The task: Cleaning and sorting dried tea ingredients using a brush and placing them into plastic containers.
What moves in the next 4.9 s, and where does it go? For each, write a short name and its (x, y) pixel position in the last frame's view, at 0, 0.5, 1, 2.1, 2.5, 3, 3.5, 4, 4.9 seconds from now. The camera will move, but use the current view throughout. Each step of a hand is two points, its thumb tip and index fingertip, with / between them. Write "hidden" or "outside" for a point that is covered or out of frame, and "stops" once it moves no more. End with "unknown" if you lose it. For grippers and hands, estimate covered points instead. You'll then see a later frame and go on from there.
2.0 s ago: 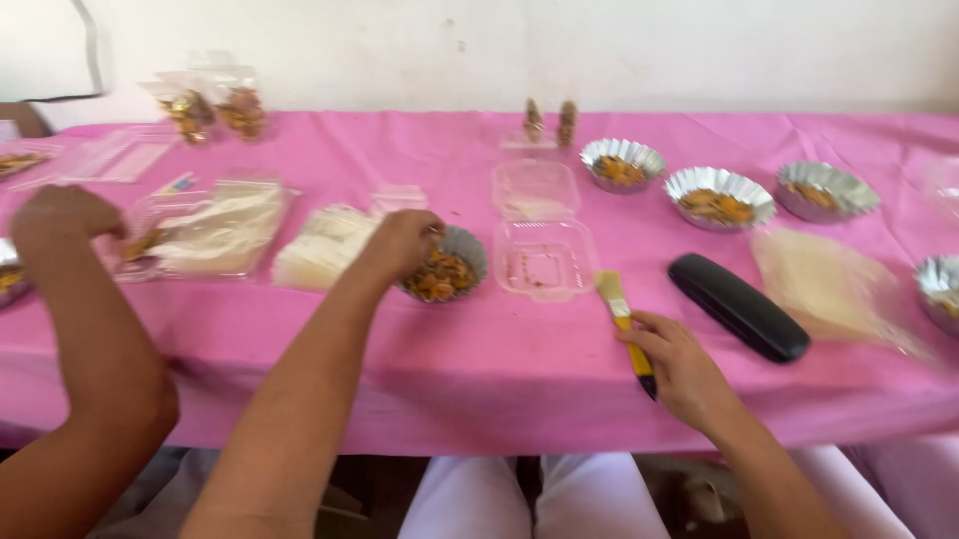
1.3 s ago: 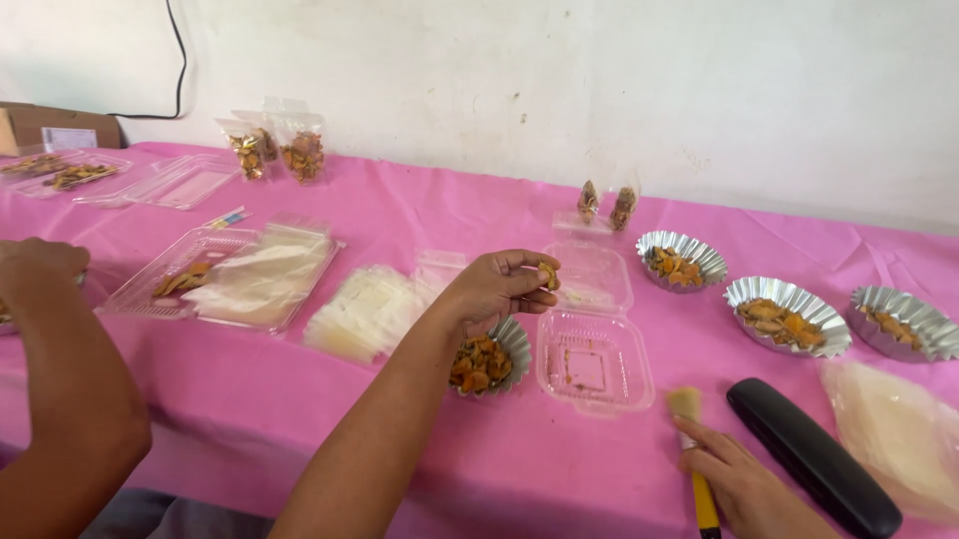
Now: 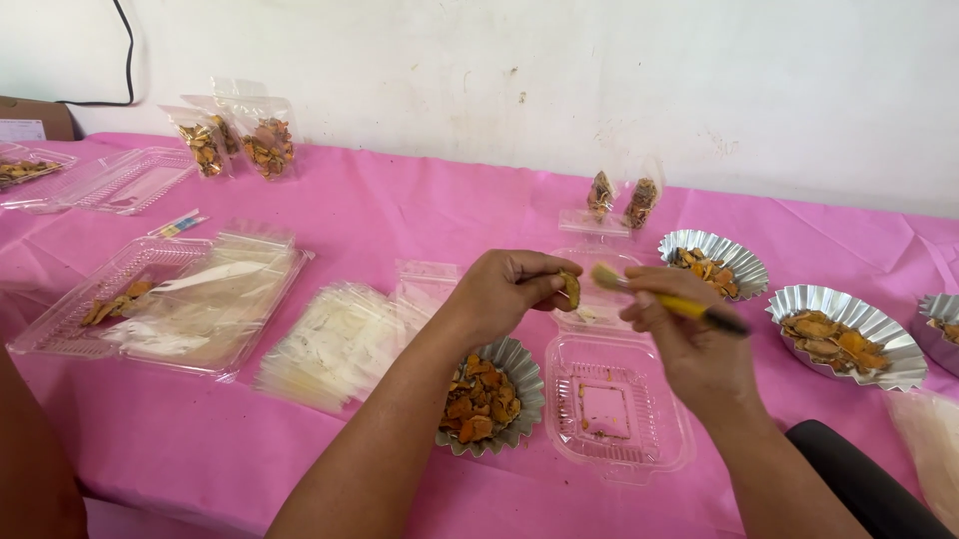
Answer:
yellow-handled brush: (671, 302) (637, 341) (656, 316) (692, 313) (754, 280) (736, 286) (729, 287) (715, 295) (592, 363)
curved dried root slice: (568, 289) (601, 299) (573, 284) (564, 286) (589, 349) (631, 389) stops
knobbly brown dried slice: hidden hidden hidden hidden hidden hidden hidden (490, 311) (541, 338)
left hand: (561, 284)/(581, 268) (604, 317)/(610, 273) (566, 286)/(579, 259) (558, 278)/(572, 263) (588, 346)/(607, 327) (490, 373)/(487, 364) (488, 362)/(489, 350) (467, 314)/(502, 303) (534, 319)/(553, 282)
right hand: (636, 301)/(629, 296) (601, 314)/(611, 314) (622, 301)/(618, 293) (671, 301)/(655, 284) (726, 264)/(719, 271) (708, 267)/(703, 276) (699, 269)/(694, 270) (675, 285)/(668, 282) (547, 364)/(550, 341)

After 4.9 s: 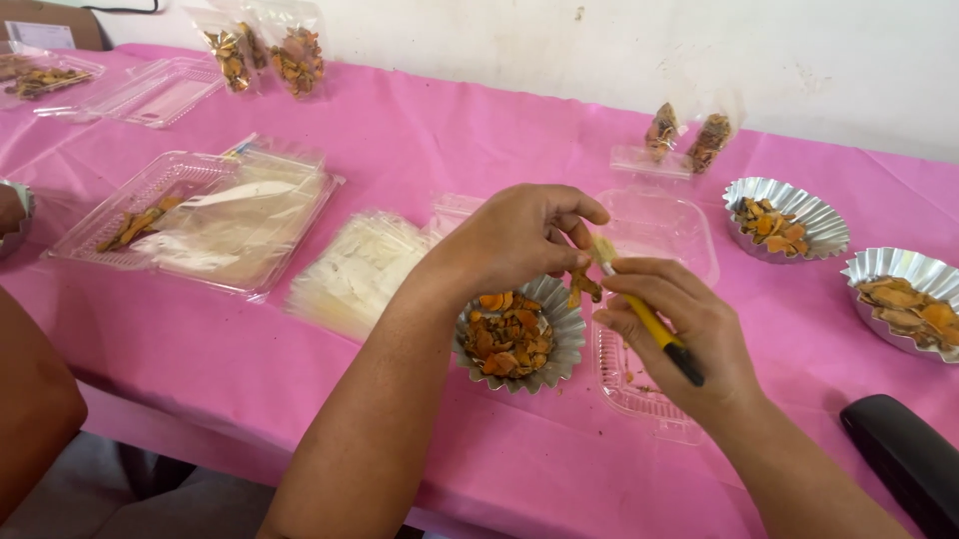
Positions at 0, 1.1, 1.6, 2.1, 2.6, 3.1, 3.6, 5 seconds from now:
yellow-handled brush: (644, 314) (726, 305) (687, 319) (774, 271) (747, 269) (822, 244) (768, 250) (559, 400)
knobbly brown dried slice: (583, 284) (589, 239) (586, 234) (597, 237) (606, 248) (607, 349) stops
left hand: (583, 262)/(607, 222) (580, 238)/(591, 248) (581, 229)/(590, 238) (587, 236)/(601, 236) (600, 245)/(606, 251) (569, 285)/(596, 296) (520, 296)/(516, 310) (550, 202)/(546, 215)
right hand: (593, 311)/(599, 288) (688, 286)/(679, 253) (647, 300)/(629, 288) (742, 243)/(728, 228) (706, 254)/(689, 256) (775, 221)/(765, 225) (740, 237)/(725, 230) (572, 370)/(571, 359)

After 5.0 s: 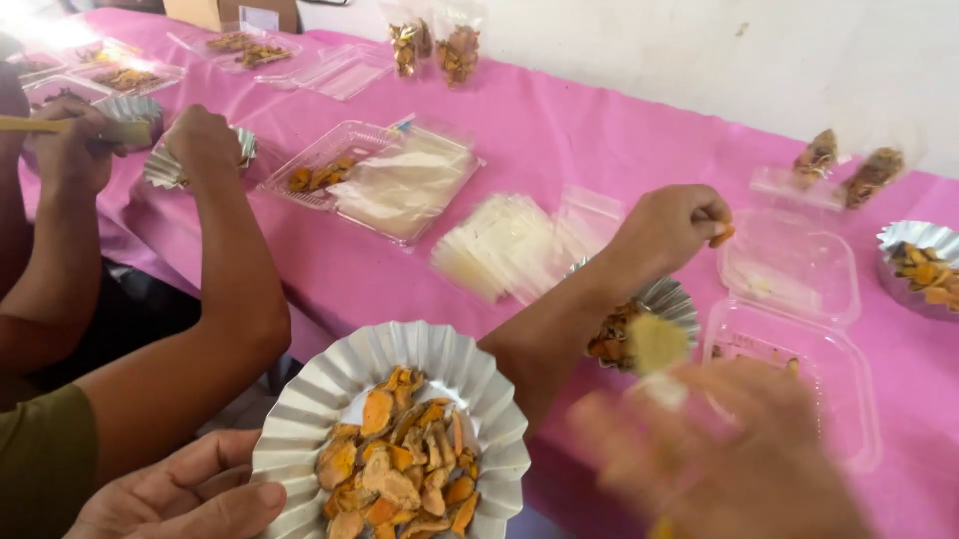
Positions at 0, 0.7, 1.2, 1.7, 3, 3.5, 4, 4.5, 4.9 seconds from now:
yellow-handled brush: (667, 412) (619, 457) (754, 472) (728, 247) (831, 349) (884, 350) (856, 348) (849, 350) (869, 356)
fluted metal tin of dried slices: (393, 446) (413, 449) (586, 429) (688, 188) (652, 203) stops
small orange dried slice: (721, 235) (665, 199) (645, 175) (585, 130) hidden hidden hidden hidden hidden
left hand: (667, 232)/(662, 243) (659, 196)/(671, 190) (637, 170)/(646, 167) (576, 131)/(587, 118) (708, 266)/(729, 238) (674, 213)/(668, 222) (587, 247)/(590, 256) (606, 239)/(603, 240) (728, 266)/(737, 280)
right hand: (689, 385)/(682, 378) (542, 466)/(576, 465) (691, 516)/(691, 487) (721, 239)/(724, 246) (785, 334)/(789, 317) (853, 313)/(838, 319) (831, 322)/(826, 321) (815, 321)/(814, 321) (834, 337)/(822, 320)

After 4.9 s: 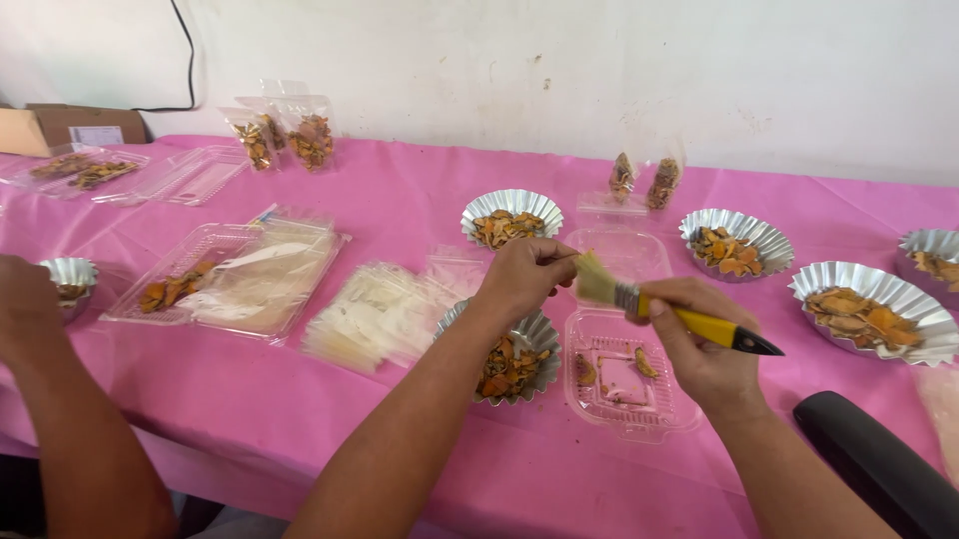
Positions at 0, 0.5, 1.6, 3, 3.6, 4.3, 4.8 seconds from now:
yellow-handled brush: (677, 313) (729, 285) (745, 277) (684, 293) (748, 268) (730, 274) (722, 278)
small orange dried slice: hidden (604, 282) (641, 406) stops
small tan dried slice: hidden hidden hidden (567, 296) (605, 330) (629, 389) (629, 389)
left hand: (572, 263)/(583, 272) (594, 282)/(602, 281) (491, 352)/(504, 355) (562, 296)/(567, 296) (590, 333)/(594, 333) (468, 340)/(475, 341) (483, 322)/(495, 328)
right hand: (649, 304)/(639, 292) (718, 275)/(709, 274) (728, 262)/(726, 269) (676, 289)/(660, 275) (732, 257)/(728, 259) (709, 261)/(713, 264) (701, 265)/(697, 267)

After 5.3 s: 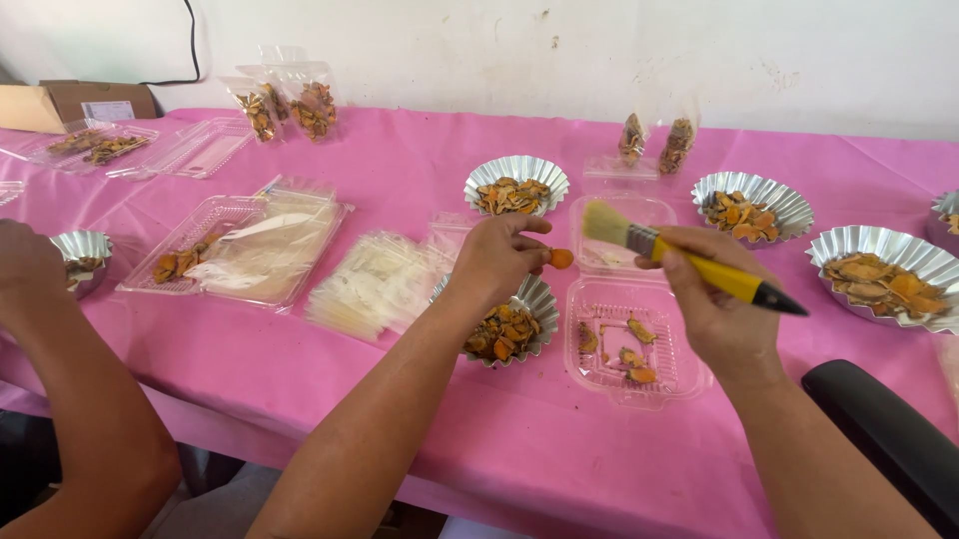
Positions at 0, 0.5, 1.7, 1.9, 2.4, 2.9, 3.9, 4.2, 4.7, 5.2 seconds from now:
yellow-handled brush: (692, 262) (668, 272) (641, 262) (691, 276) (668, 271) (701, 252) (637, 294) (656, 285) (672, 261) (704, 255)
round orange dried slice: (560, 258) (572, 239) (604, 254) (580, 238) (576, 240) (625, 378) stops
small pale dried slice: hidden hidden hidden hidden hidden hidden (523, 274) (533, 273) (552, 270) (572, 268)
left hand: (545, 261)/(550, 232) (560, 245)/(560, 209) (605, 256)/(598, 230) (570, 239)/(567, 217) (570, 243)/(565, 219) (585, 285)/(612, 276) (531, 273)/(539, 265) (544, 263)/(548, 249) (530, 253)/(555, 254) (546, 271)/(567, 269)
right hand: (655, 254)/(655, 234) (646, 264)/(641, 253) (623, 274)/(607, 251) (661, 276)/(657, 247) (647, 276)/(631, 258) (688, 244)/(674, 234) (623, 290)/(599, 284) (631, 282)/(615, 275) (668, 245)/(638, 252) (695, 234)/(678, 249)

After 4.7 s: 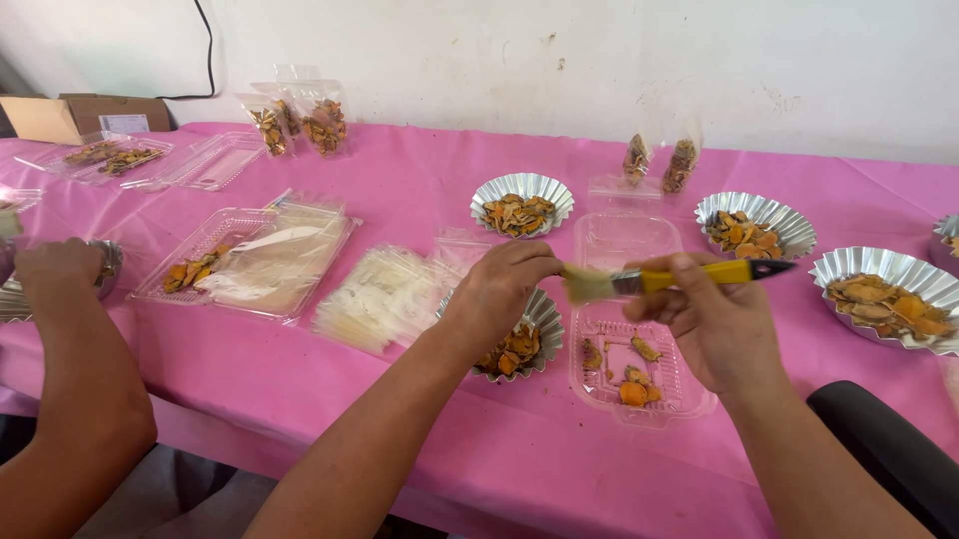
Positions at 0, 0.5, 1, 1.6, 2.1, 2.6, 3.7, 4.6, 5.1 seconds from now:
yellow-handled brush: (679, 277) (710, 272) (755, 254) (737, 263) (637, 300) (687, 276) (755, 255) (743, 259) (736, 260)
small pale dried slice: (560, 284) (580, 282) (605, 365) stops
thin orange-brown dried slice: hidden hidden hidden (520, 306) (534, 290) (550, 271) (610, 339) (615, 383) (615, 383)
left hand: (538, 267)/(563, 269) (554, 285)/(575, 283) (568, 299)/(547, 316) (502, 300)/(503, 320) (536, 290)/(540, 292) (543, 277)/(552, 283) (609, 338)/(593, 339) (487, 322)/(488, 326) (474, 292)/(503, 281)
right hand: (675, 262)/(646, 268) (701, 251)/(685, 265) (742, 226)/(719, 243) (719, 235)/(701, 252) (619, 304)/(610, 291) (673, 265)/(650, 258) (748, 232)/(727, 244) (734, 239)/(717, 251) (724, 238)/(711, 253)

